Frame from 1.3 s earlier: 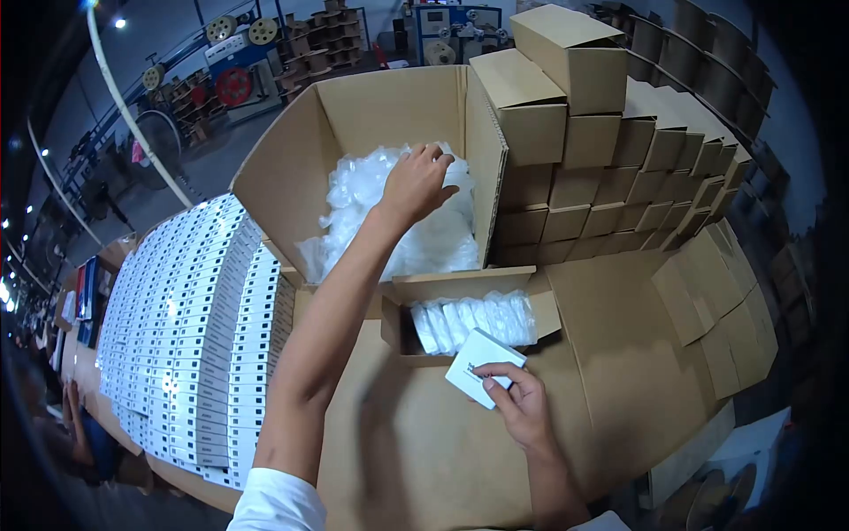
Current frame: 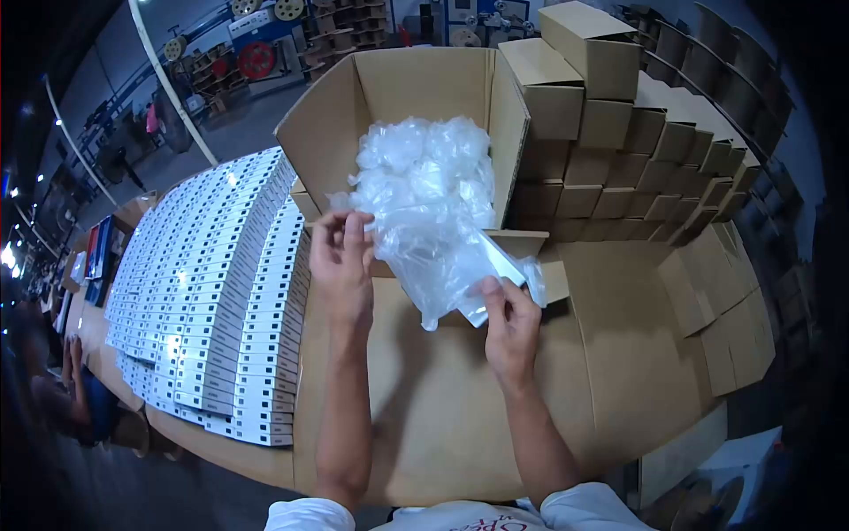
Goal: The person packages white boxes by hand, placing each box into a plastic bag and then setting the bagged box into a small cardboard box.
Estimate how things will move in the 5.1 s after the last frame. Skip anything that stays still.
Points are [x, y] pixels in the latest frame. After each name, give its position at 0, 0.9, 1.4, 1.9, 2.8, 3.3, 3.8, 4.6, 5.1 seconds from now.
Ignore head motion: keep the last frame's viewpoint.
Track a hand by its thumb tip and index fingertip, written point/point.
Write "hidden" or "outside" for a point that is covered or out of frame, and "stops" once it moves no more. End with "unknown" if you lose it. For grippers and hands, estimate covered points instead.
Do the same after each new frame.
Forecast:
white square box with logo: [492, 277] [506, 406] [510, 410] [517, 403] [532, 403] [546, 390] [496, 399] [460, 410] [467, 430]
clear plastic bag: [428, 263] [468, 433] [465, 435] [478, 418] [482, 408] [471, 422] [471, 434] [463, 447] [464, 435]
left hand: [360, 217]/[358, 209] [452, 413]/[464, 400] [458, 416]/[450, 412] [468, 415]/[449, 407] [419, 391]/[405, 367] [478, 437]/[465, 420] [477, 444]/[467, 421] [432, 423]/[447, 413] [426, 424]/[441, 394]
right hand: [485, 282]/[469, 292] [492, 440]/[500, 433] [503, 438]/[506, 431] [505, 429]/[506, 423] [512, 417]/[510, 414] [563, 401]/[548, 387] [515, 410]/[542, 386] [505, 415]/[505, 392] [504, 424]/[504, 419]

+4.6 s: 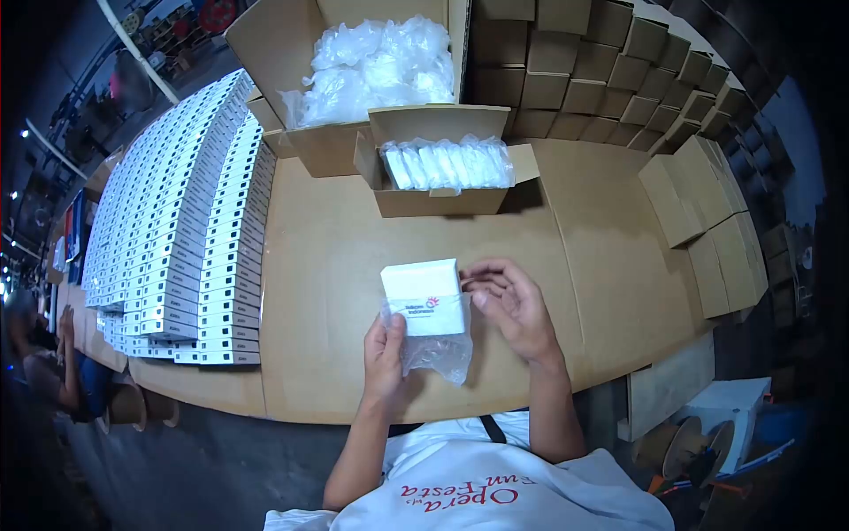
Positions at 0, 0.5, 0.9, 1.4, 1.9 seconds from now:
white square box with logo: [424, 299] [431, 317] [433, 313] [436, 310] [430, 316]
clear plastic bag: [431, 342] [429, 322] [431, 309] [433, 306] [426, 309]
left hand: [393, 314]/[411, 304] [384, 310]/[402, 279] [383, 312]/[390, 278] [407, 302]/[418, 300] [387, 298]/[405, 307]
right hand: [473, 295]/[471, 269] [474, 308]/[472, 300] [461, 323]/[467, 292] [461, 312]/[462, 303] [452, 328]/[448, 301]

